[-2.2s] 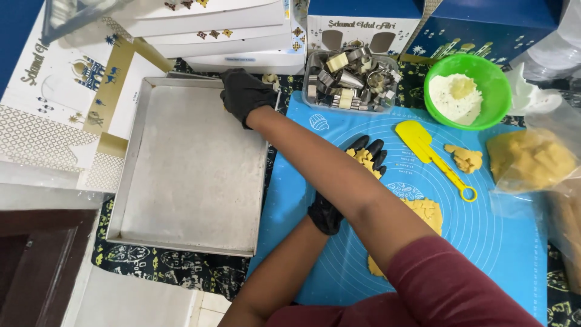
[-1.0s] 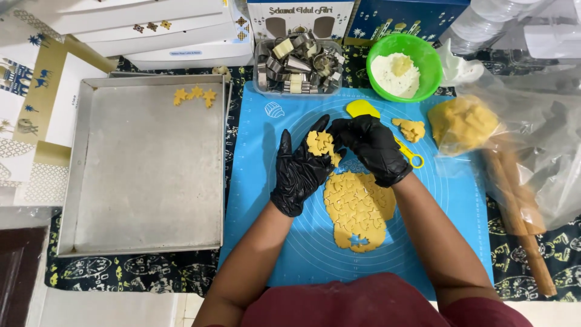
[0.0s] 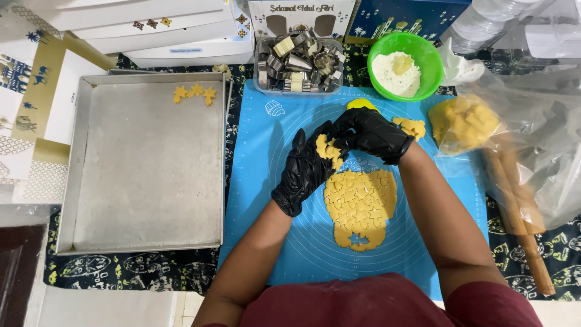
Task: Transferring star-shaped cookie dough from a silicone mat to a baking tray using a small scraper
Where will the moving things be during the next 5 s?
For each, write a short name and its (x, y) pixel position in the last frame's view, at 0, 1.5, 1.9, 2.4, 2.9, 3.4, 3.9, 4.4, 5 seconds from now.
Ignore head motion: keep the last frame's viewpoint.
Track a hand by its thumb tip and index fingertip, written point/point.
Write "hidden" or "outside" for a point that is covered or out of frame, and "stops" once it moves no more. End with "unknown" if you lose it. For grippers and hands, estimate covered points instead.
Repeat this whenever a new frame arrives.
yellow plastic spatula: (362, 105) (362, 105) (362, 105) (362, 105) (362, 105) (362, 105) (417, 132) (408, 135) (434, 157)
handful of dough scraps: (329, 151) hidden (318, 148) (326, 143) (349, 136) (386, 133) (419, 131) stops
left hand: (301, 124)/(332, 120) (277, 123)/(302, 110) (296, 127)/(321, 115) (296, 123)/(329, 112) (335, 118)/(359, 108) (434, 139)/(445, 114) (368, 152)/(367, 127) (344, 168)/(339, 138) (341, 177)/(336, 137)
right hand: (338, 134)/(331, 132) (165, 86)/(165, 85) (168, 48)/(160, 40) (410, 144)/(406, 139) (422, 167)/(422, 159) (450, 163)/(450, 150) (419, 165)/(419, 149) (409, 166)/(417, 147) (429, 184)/(432, 172)

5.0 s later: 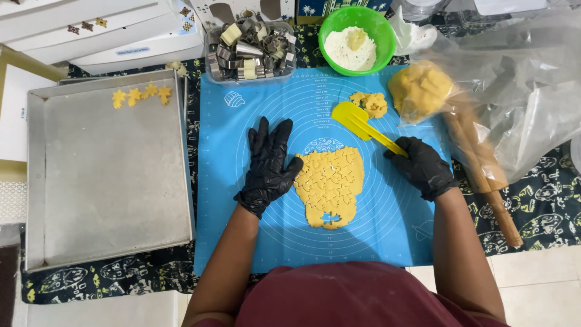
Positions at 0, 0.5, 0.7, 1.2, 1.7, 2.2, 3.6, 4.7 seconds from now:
yellow plastic spatula: (365, 127) (373, 127) (374, 135) (359, 148) (359, 152) (357, 151) (361, 158) (359, 154)
left hand: (300, 161)/(289, 122) (296, 156)/(282, 119) (284, 142)/(268, 118) (284, 142)/(273, 119) (286, 143)/(275, 116) (287, 146)/(272, 118) stops
right hand: (390, 157)/(393, 146) (393, 160)/(395, 154) (406, 167)/(399, 156) (392, 167)/(394, 157) (389, 165)/(390, 158) (390, 171)/(394, 157) (394, 163)/(390, 161) (391, 156)/(390, 157)

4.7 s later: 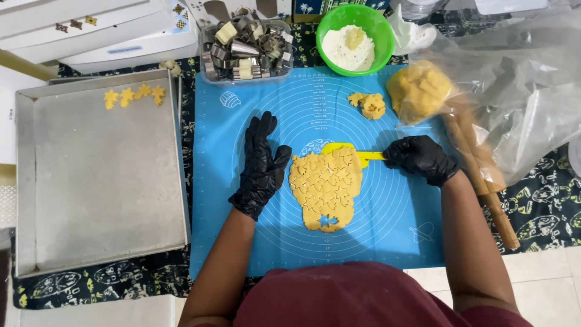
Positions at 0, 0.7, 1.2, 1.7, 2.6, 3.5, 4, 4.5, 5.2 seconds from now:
yellow plastic spatula: (360, 155) (362, 154) (364, 152) (368, 146) (329, 120) (339, 117) (338, 124) stops
star-shaped dough cookie: hidden hidden (335, 159) (336, 149) (299, 116) (210, 101) (69, 102) (93, 100) (97, 103)
star-shaped dough cookie: hidden hidden (350, 156) (352, 147) (315, 118) (323, 114) (321, 121) stops
jagged dough offcut: hidden hidden (358, 163) (361, 155) (322, 124) (328, 123) (328, 130) stops
left hand: (285, 150)/(270, 122) (292, 143)/(272, 119) (287, 144)/(272, 121) (287, 144)/(275, 121) (271, 135)/(286, 114) (203, 101)/(215, 90) (73, 119)/(65, 92) (96, 151)/(91, 106) (89, 115)/(82, 100)
right hand: (391, 157)/(391, 159) (394, 154)/(395, 159) (397, 154)/(398, 157) (405, 154)/(401, 152) (358, 143)/(364, 123) (368, 136)/(367, 130) (366, 130)/(362, 133) (367, 131)/(363, 136) (367, 141)/(366, 130)

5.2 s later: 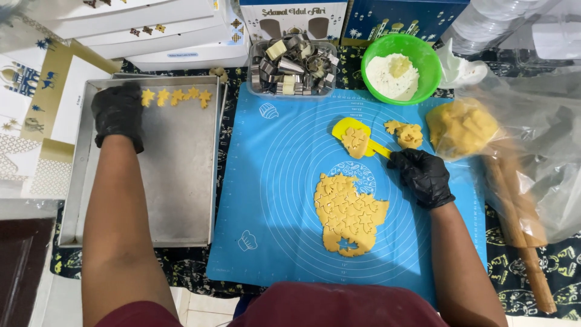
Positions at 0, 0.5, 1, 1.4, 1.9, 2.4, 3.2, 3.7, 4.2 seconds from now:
left hand: (138, 107)/(134, 92) (181, 97)/(178, 81) (189, 103)/(185, 84) (192, 102)/(184, 83) (190, 107)/(180, 84) (186, 108)/(174, 80) (188, 109)/(193, 91) (215, 108)/(202, 72) (318, 143)/(318, 123)
right hand: (396, 167)/(396, 156) (396, 166)/(396, 157) (397, 157)/(394, 159) (397, 159)/(396, 158) (395, 155)/(393, 160) (396, 156)/(393, 160) (397, 156)/(393, 154) (397, 162)/(396, 159) (390, 159)/(393, 151)

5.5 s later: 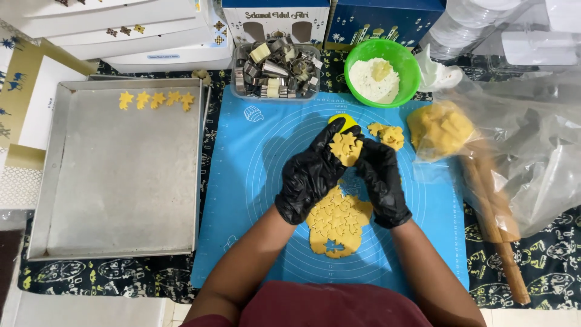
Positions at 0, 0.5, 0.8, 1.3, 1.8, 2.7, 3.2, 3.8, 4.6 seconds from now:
star-shaped dough cookie: (342, 145) (345, 149) (346, 155) (348, 152) (335, 152) (104, 104) (111, 97) (107, 98) (115, 104)
jagged dough offcut: (351, 155) (356, 158) (363, 157) stops
left hand: (324, 153)/(340, 121) (321, 145)/(350, 123) (324, 142)/(338, 125) (347, 160)/(326, 125) (328, 154)/(319, 128) (103, 100)/(97, 82) (88, 103)/(107, 82) (88, 82)/(93, 73) (108, 111)/(95, 92)
right hand: (358, 162)/(366, 144) (351, 161)/(359, 147) (359, 161)/(366, 144) (351, 166)/(364, 136) (352, 168)/(360, 140) (374, 157)/(379, 138) (379, 152)/(380, 135) stops

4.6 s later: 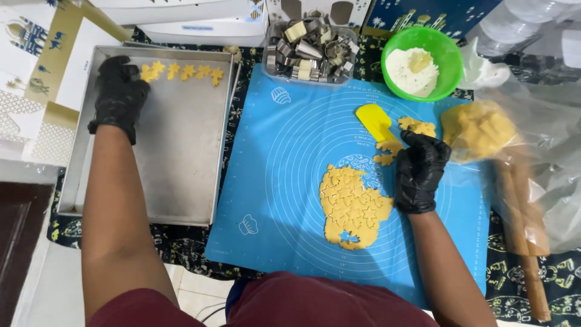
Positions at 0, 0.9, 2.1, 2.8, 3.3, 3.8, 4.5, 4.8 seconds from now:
left hand: (139, 81)/(128, 61) (137, 65)/(131, 51) (121, 85)/(132, 60) (138, 73)/(132, 72) (134, 62)/(119, 53) (232, 132)/(219, 102) (337, 161)/(329, 141) (328, 156)/(326, 140)
right hand: (410, 150)/(408, 135) (408, 148)/(409, 133) (408, 146)/(409, 132) (408, 145)/(412, 132) (408, 147)/(407, 132) (410, 148)/(412, 131) (421, 142)/(422, 127) (434, 134)/(432, 124)

